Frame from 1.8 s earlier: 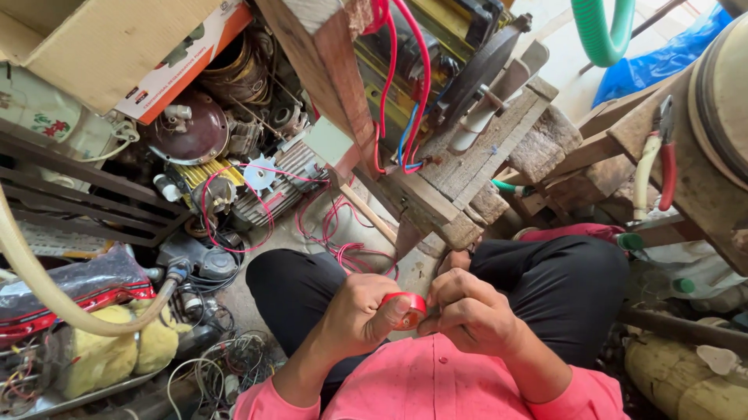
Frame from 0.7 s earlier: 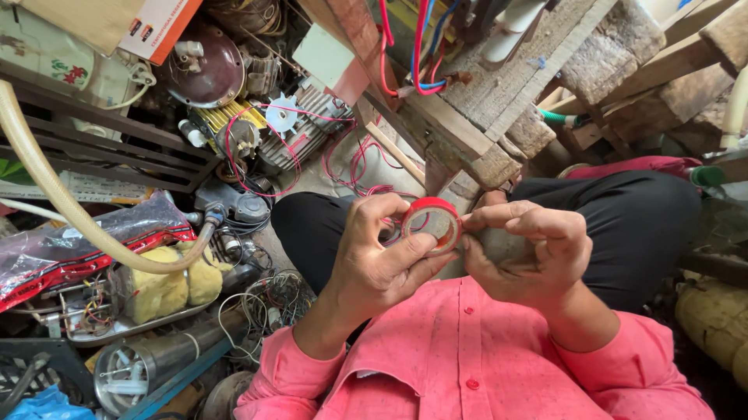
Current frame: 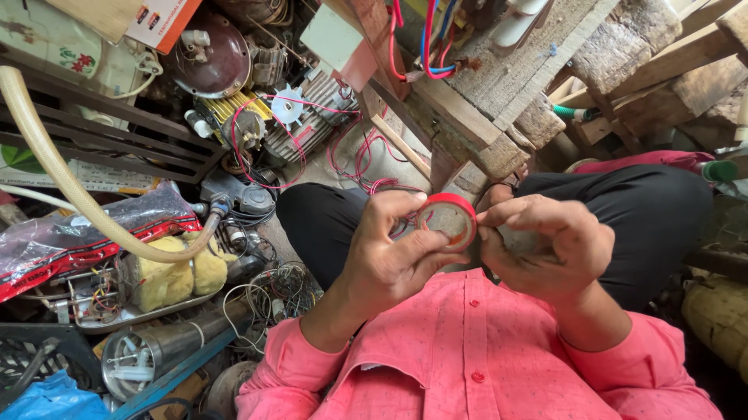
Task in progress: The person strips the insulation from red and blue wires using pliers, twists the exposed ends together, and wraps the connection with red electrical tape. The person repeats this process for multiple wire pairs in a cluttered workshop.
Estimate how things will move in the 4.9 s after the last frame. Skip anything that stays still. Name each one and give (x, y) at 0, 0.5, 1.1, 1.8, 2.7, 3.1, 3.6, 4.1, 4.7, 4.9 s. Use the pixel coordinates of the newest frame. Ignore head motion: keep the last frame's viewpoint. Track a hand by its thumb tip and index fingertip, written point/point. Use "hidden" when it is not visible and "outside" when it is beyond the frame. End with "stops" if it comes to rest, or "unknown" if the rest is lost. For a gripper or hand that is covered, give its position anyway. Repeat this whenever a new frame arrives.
red electrical tape roll: (446, 223) (442, 224) (443, 227) (443, 235) (453, 237) (494, 218) (411, 103) (417, 81) (379, 116) (380, 107)
spliced red and blue wires: (425, 72) (425, 72) (425, 72) (425, 72) (425, 72) (425, 72) (437, 67) (449, 63) (460, 56) (448, 55)
left hand: (458, 263)/(440, 238) (452, 260)/(441, 235) (453, 264)/(439, 235) (463, 277)/(436, 246) (465, 283)/(447, 254) (491, 274)/(460, 216) (437, 82)/(427, 62) (407, 80)/(385, 63) (437, 39)/(436, 18) (420, 36)/(422, 6)
right hand: (483, 225)/(524, 213) (474, 227)/(537, 218) (479, 226)/(530, 217) (493, 221)/(539, 211) (502, 219)/(537, 200) (520, 254)/(487, 223) (425, 114)/(408, 93) (422, 87)/(410, 70) (397, 107)/(369, 91) (394, 109)/(363, 85)

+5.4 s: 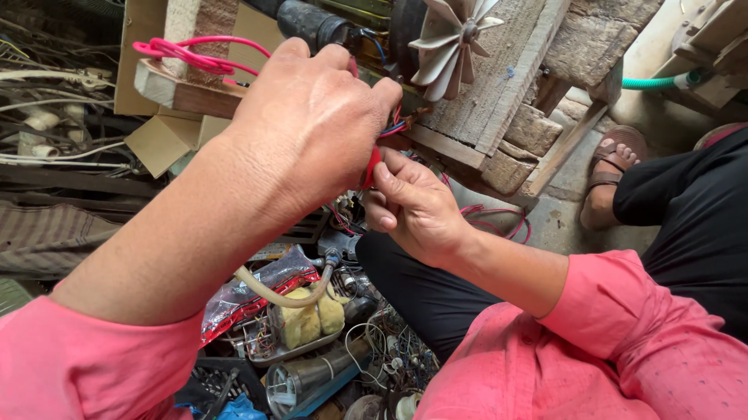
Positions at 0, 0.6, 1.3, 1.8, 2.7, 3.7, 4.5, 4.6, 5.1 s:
red electrical tape roll: (372, 167) (378, 174) (372, 186) (368, 175) (374, 184) (385, 90) hidden hidden hidden
left hand: (365, 142)/(372, 108) (370, 142)/(375, 115) (352, 153)/(367, 130) (355, 144)/(343, 134) (375, 159)/(370, 127) (375, 149)/(368, 143) (370, 138)/(367, 109) (362, 139)/(363, 110) (365, 142)/(357, 114)
right hand: (380, 161)/(356, 161) (381, 174)/(358, 176) (392, 195)/(373, 191) (377, 181)/(357, 172) (391, 205)/(366, 193) (387, 126)/(408, 90) (395, 146)/(398, 98) (392, 164)/(410, 104) (402, 166)/(400, 140)

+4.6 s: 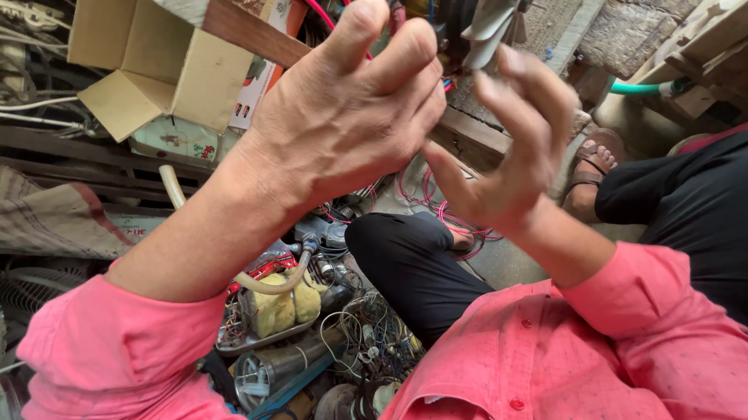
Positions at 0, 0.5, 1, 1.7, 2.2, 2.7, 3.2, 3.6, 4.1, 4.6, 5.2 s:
red electrical tape roll: hidden hidden (411, 122) (451, 94) (412, 62) (418, 52) (426, 95) (430, 121) (423, 147) (411, 135) (426, 142)
spliced red and blue wires: (445, 85) (446, 86) (435, 93) (412, 130) (395, 93) (393, 85) (395, 84) (397, 83) (399, 81) (410, 107) (405, 117)
left hand: (398, 104)/(403, 70) (402, 108)/(397, 73) (386, 101)/(377, 91) (381, 116)/(395, 80) (417, 119)/(421, 79) (402, 112)/(407, 75) (397, 99)/(401, 67) (399, 110)/(399, 80) (383, 127)/(385, 102) (444, 153)/(408, 148) (463, 149)/(435, 152)
right hand: (421, 137)/(452, 70) (425, 142)/(423, 114) (412, 131)/(395, 130) (431, 172)/(451, 100) (441, 86)/(451, 59) (432, 153)/(458, 99) (409, 149)/(417, 91) (435, 128)/(417, 150) (450, 151)/(460, 101) (466, 85)/(446, 75) (438, 67)/(438, 69)

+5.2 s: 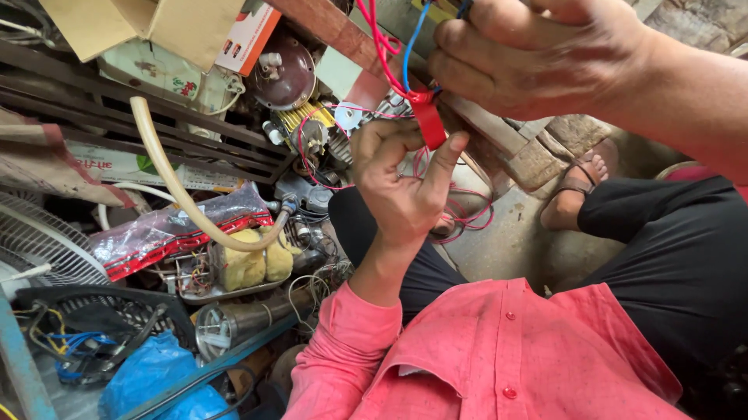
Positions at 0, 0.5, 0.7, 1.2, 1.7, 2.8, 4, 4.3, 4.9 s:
red electrical tape roll: (429, 124) (410, 134) (428, 134) (449, 129) (447, 128) (440, 133) (438, 134) (472, 126) (462, 57)
spliced red and blue wires: (413, 94) (395, 101) (394, 101) (394, 103) (394, 103) (404, 98) (405, 96) (409, 99) (411, 103)
left hand: (465, 138)/(435, 136) (430, 151)/(412, 168) (453, 151)/(401, 163) (413, 152)/(420, 132) (416, 117)/(380, 92) (413, 108)/(408, 97) (410, 102)/(411, 94) (412, 108)/(409, 96) (430, 106)/(418, 99)
right hand: (457, 46)/(457, 49) (451, 64)/(449, 45) (447, 70)/(445, 52) (455, 69)/(450, 52) (458, 75)/(450, 52) (464, 68)/(430, 49) (446, 172)/(479, 146) (474, 186)/(540, 136) (466, 43)/(495, 42)

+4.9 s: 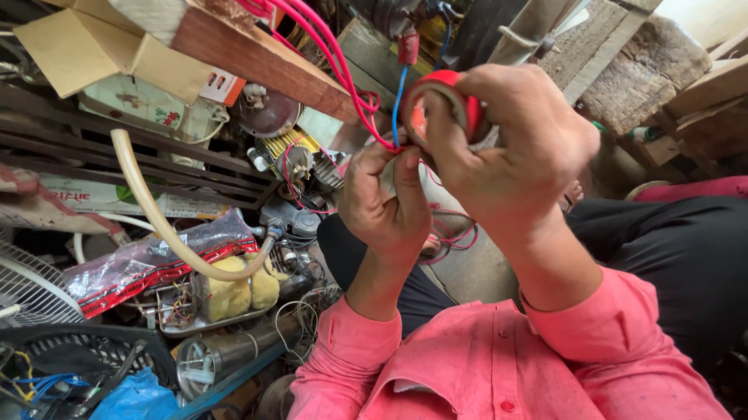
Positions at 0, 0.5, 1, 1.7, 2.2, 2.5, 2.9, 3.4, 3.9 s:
red electrical tape roll: (442, 108) (419, 94) (418, 98) (405, 107) (412, 137) (409, 143) (406, 154) (425, 167) (423, 161)
spliced red and blue wires: (395, 146) (417, 143) (414, 142) (407, 142) (403, 151) (401, 150) (391, 149) (397, 148) (387, 150)
left hand: (413, 148)/(401, 142) (435, 149)/(416, 144) (429, 152)/(410, 133) (436, 140)/(406, 157) (443, 158)/(415, 155) (437, 167)/(416, 160) (438, 167)/(414, 172) (425, 170)/(388, 150) (409, 150)/(405, 141)
right hand: (445, 95)/(471, 97) (445, 124)/(441, 91) (473, 127)/(455, 127) (449, 126)/(450, 111) (454, 124)/(463, 126) (452, 121)/(463, 124) (453, 114)/(449, 114) (452, 112)/(456, 121) (477, 141)/(477, 129)

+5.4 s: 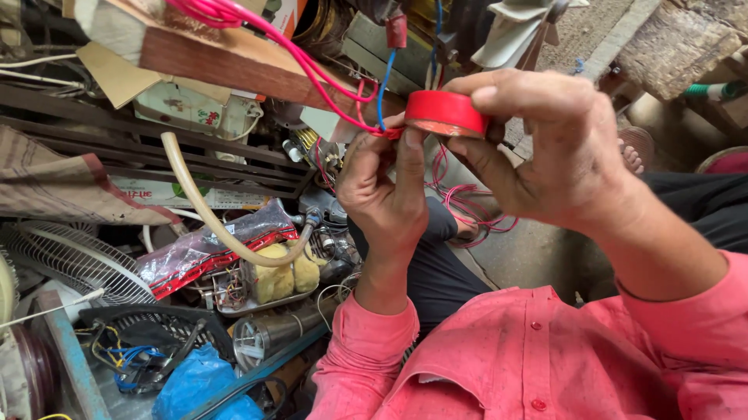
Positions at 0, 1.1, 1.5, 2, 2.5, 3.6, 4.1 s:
red electrical tape roll: (445, 114) (410, 81) (415, 80) (431, 113) (427, 119) (446, 87) (400, 79)
spliced red and blue wires: (387, 132) (422, 138) (424, 130) (416, 127) (411, 132) (405, 128) (429, 124)
left hand: (413, 132)/(409, 123) (447, 127)/(428, 141) (442, 125)/(418, 94) (447, 120)/(401, 92) (446, 118)/(422, 105) (427, 114)/(413, 108) (455, 118)/(434, 98)
right hand: (443, 144)/(493, 90) (442, 95)/(441, 71) (432, 81)/(463, 52) (488, 107)/(518, 82) (442, 144)/(473, 115) (451, 77)/(467, 70) (460, 91)/(430, 59)

